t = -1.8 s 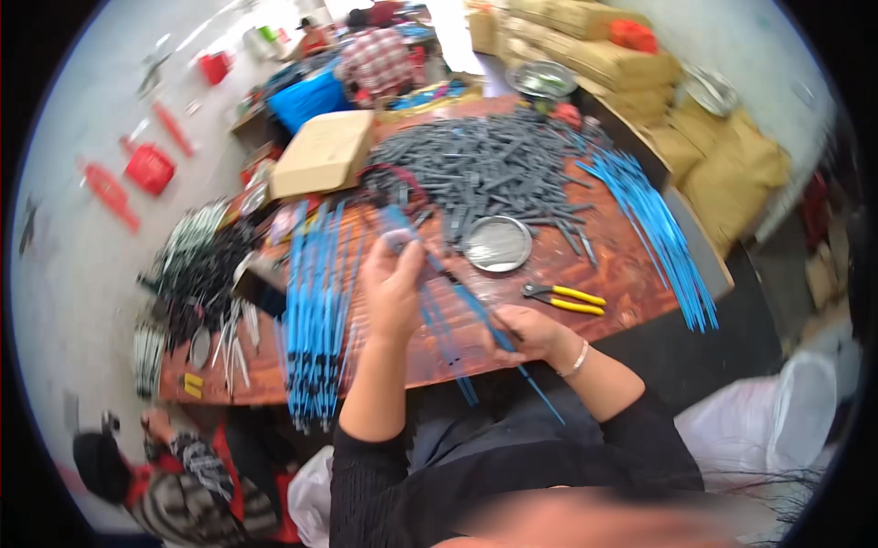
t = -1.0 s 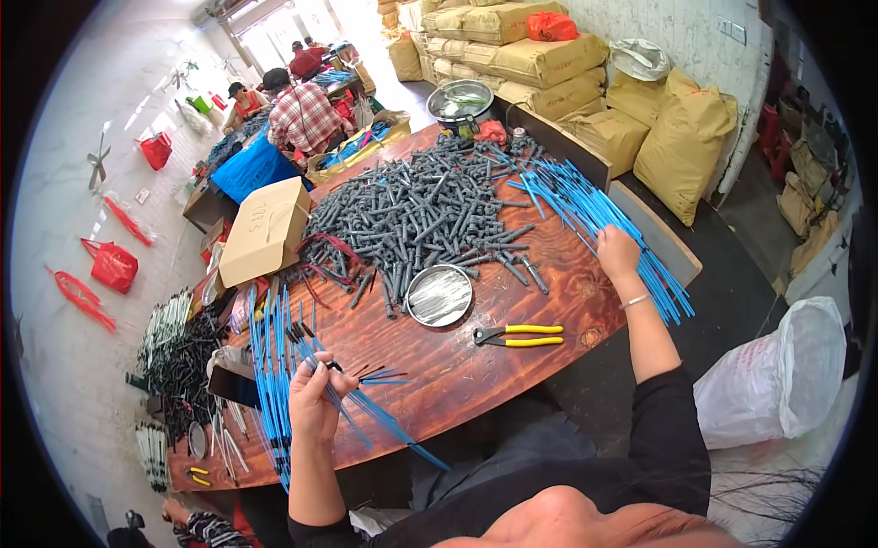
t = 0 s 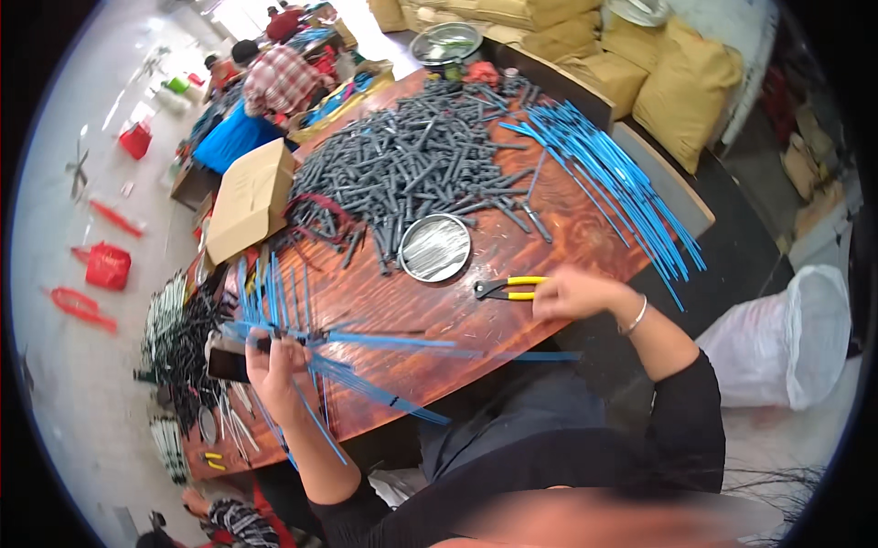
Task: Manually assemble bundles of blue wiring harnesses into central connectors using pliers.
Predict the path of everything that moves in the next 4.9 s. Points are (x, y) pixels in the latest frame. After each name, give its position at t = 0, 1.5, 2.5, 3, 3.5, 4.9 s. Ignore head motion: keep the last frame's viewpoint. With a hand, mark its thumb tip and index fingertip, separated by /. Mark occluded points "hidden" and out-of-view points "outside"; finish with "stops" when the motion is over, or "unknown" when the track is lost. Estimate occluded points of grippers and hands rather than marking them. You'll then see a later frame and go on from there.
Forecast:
bundle of blue rods with black joints: (336, 370) (349, 363) (371, 321) (379, 350) (369, 368) (407, 391)
single blue rod with black joints: (391, 341) (409, 347) (445, 303) hidden hidden hidden
left hand: (274, 341)/(268, 331) (274, 318)/(275, 314) (367, 286)/(357, 281) (328, 319)/(323, 305) (316, 348)/(312, 333) (422, 409)/(415, 387)
right hand: (545, 291)/(556, 293) (548, 325)/(556, 323) (493, 331)/(498, 330) (515, 233)/(520, 233) (567, 141)/(567, 142) (444, 398)/(421, 350)

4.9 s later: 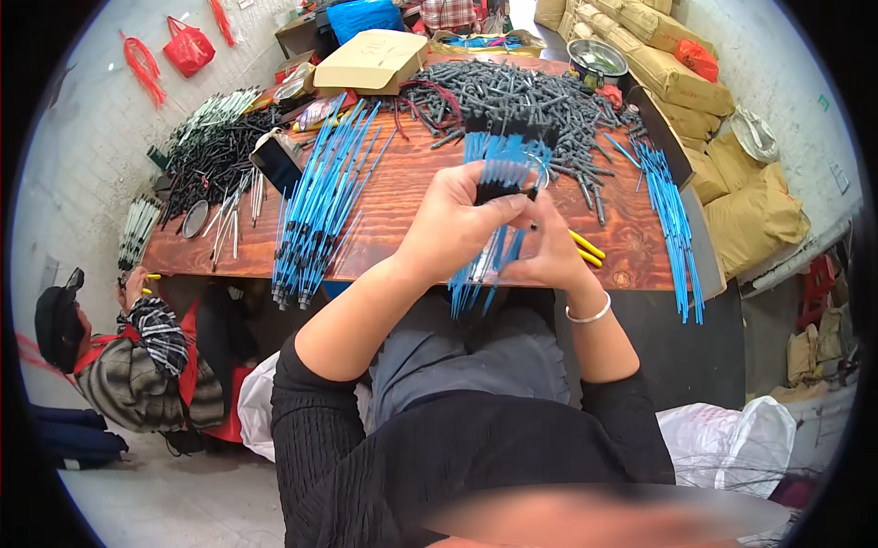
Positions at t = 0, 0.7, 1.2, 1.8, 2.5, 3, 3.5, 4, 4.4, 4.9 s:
bundle of blue rods with black joints: (497, 205) (481, 292) (471, 304) (471, 268) (476, 268) (479, 267) (479, 266) stops
thin metal wire: hidden hidden hidden (505, 239) (501, 245) (494, 244) stops
left hand: (527, 201)/(531, 184) (495, 317)/(500, 315) (482, 318)/(492, 317) (478, 282)/(488, 271) (483, 283)/(493, 272) (486, 283)/(495, 272) (485, 284)/(495, 273) (484, 278)/(496, 271) (481, 269)/(496, 269) (480, 264)/(497, 267)
right hand: (501, 247)/(512, 195) (520, 313)/(518, 309) (521, 180)/(523, 179) (523, 245)/(515, 233) (527, 251)/(513, 239) (520, 251)/(507, 239) (517, 251)/(503, 240) (515, 251)/(501, 239) (509, 256)/(499, 241) (510, 247)/(500, 234)

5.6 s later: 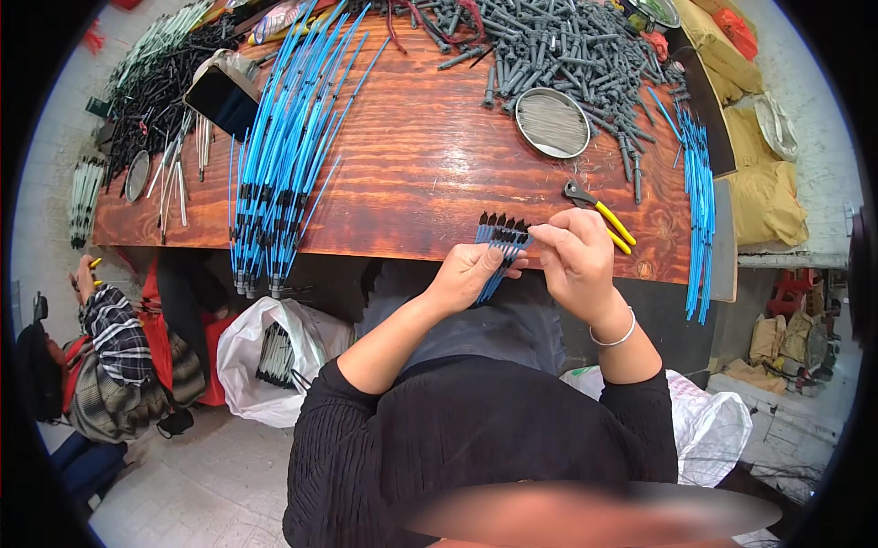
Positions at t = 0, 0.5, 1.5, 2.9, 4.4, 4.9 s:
bundle of blue rods with black joints: (502, 242) (501, 245) (495, 280) (478, 332) (478, 317) (480, 261)
thin metal wire: (521, 241) (519, 242) (513, 267) (462, 412) (471, 377) (487, 250)
left hand: (496, 249)/(522, 256) (489, 246)/(523, 255) (507, 302)/(515, 294) (490, 368)/(505, 357) (488, 336)/(497, 330) (466, 247)/(505, 261)
right hand: (547, 249)/(538, 235) (542, 249)/(535, 234) (550, 244)/(524, 222) (502, 325)/(491, 281) (503, 295)/(501, 275) (569, 144)/(568, 146)

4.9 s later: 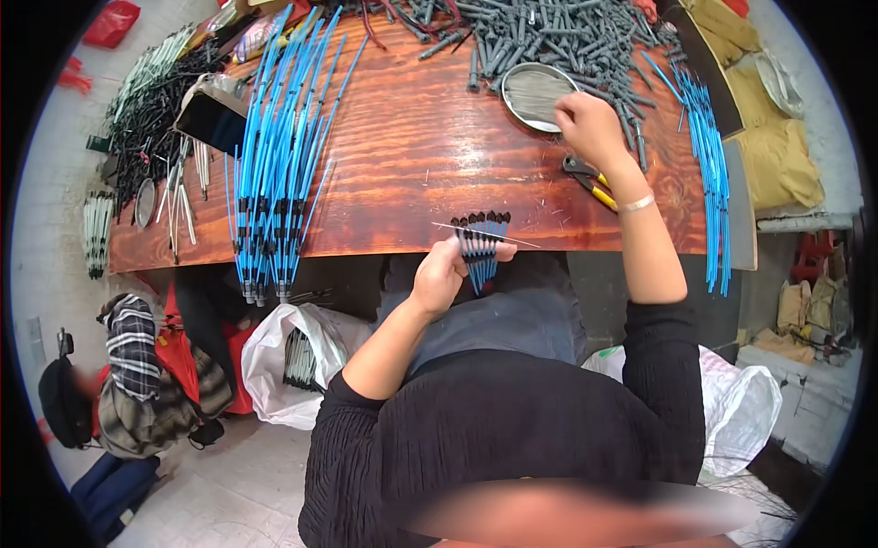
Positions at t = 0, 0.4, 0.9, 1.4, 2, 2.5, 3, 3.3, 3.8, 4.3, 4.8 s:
thin metal wire: hidden hidden (523, 212) (514, 213) (507, 214) (512, 212) (501, 214) (500, 213) (505, 210) (495, 216) (504, 214)
left hand: (463, 233)/(504, 244) (460, 230)/(504, 245) (456, 228)/(503, 246) (456, 227)/(504, 245) (456, 227)/(506, 246) (457, 225)/(506, 244) (458, 224)/(506, 245) (461, 228)/(505, 245) (466, 233)/(506, 248) (455, 229)/(501, 244) (444, 222)/(503, 236)
right hand: (560, 116)/(561, 118) (554, 102)/(555, 103) (557, 218)/(541, 208) (559, 229)/(530, 213) (554, 231)/(534, 219) (545, 224)/(538, 217) (532, 218)/(535, 211) (527, 216)/(518, 206) (546, 211)/(545, 206) (528, 222)/(523, 216) (543, 218)/(538, 211)

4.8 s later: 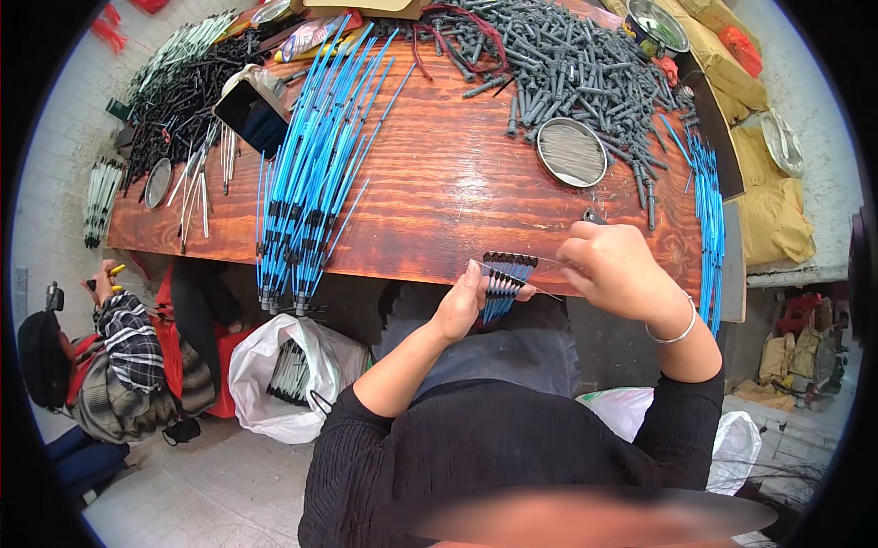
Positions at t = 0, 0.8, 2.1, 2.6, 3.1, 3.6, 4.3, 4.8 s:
bundle of blue rods with black joints: (505, 282) (505, 284) (495, 310) (467, 392) (505, 283) (510, 309) (505, 307) (502, 295)
thin metal wire: (517, 281) (518, 285) (491, 323) (425, 492) (518, 294) (514, 301) (506, 314) (508, 305)
thin metal wire: (536, 259) (528, 260) (518, 311) (438, 474) (521, 269) hidden hidden (510, 297)
left hand: (476, 259)/(526, 279) (476, 258)/(524, 275) (511, 334)/(523, 325) (474, 440)/(488, 435) (521, 310)/(529, 306) (500, 324)/(491, 296) (515, 318)/(523, 299) (511, 317)/(521, 287)
right hand: (570, 267)/(567, 260) (567, 264)/(567, 260) (557, 317)/(566, 251) (523, 405)/(466, 311) (596, 225)/(594, 214) (501, 270)/(541, 279) (506, 325)/(537, 319) (503, 238)/(509, 233)

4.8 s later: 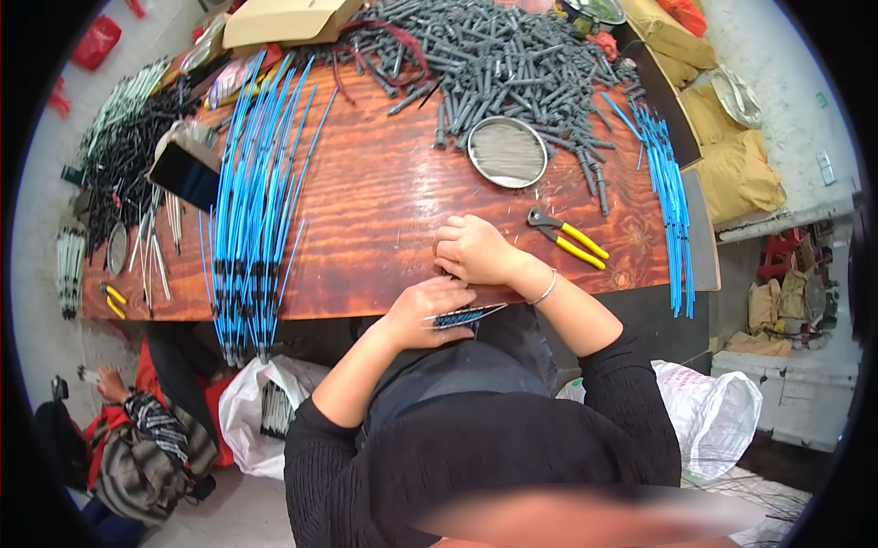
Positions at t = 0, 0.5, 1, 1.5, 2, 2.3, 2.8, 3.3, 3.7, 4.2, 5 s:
bundle of blue rods with black joints: (456, 312) (455, 306) (455, 299) (455, 300) (454, 301) (455, 301) (457, 303) (456, 307) (488, 343) (484, 304) (490, 304)
thin metal wire: (464, 321) (468, 321) (471, 322) (472, 323) (473, 325) (472, 330) (474, 330) (472, 323) (508, 358) (484, 321) hidden
thin metal wire: (464, 312) (463, 313) (462, 313) (464, 314) (467, 314) (465, 315) (467, 315) (461, 311) (472, 304) (488, 293) hidden
thin metal wire: hidden hidden (491, 249) (488, 245) (486, 246) (484, 246) (458, 243) (451, 240) hidden hidden hidden
right hand: (448, 253)/(454, 247) (529, 161)/(532, 162) (522, 252)/(515, 251) (520, 250)/(513, 250) (520, 252)/(513, 250) (518, 252)/(512, 251) (479, 250)/(481, 249) (470, 330)/(469, 299) (460, 353)/(458, 332) (458, 329)/(458, 316) (471, 316)/(469, 308)

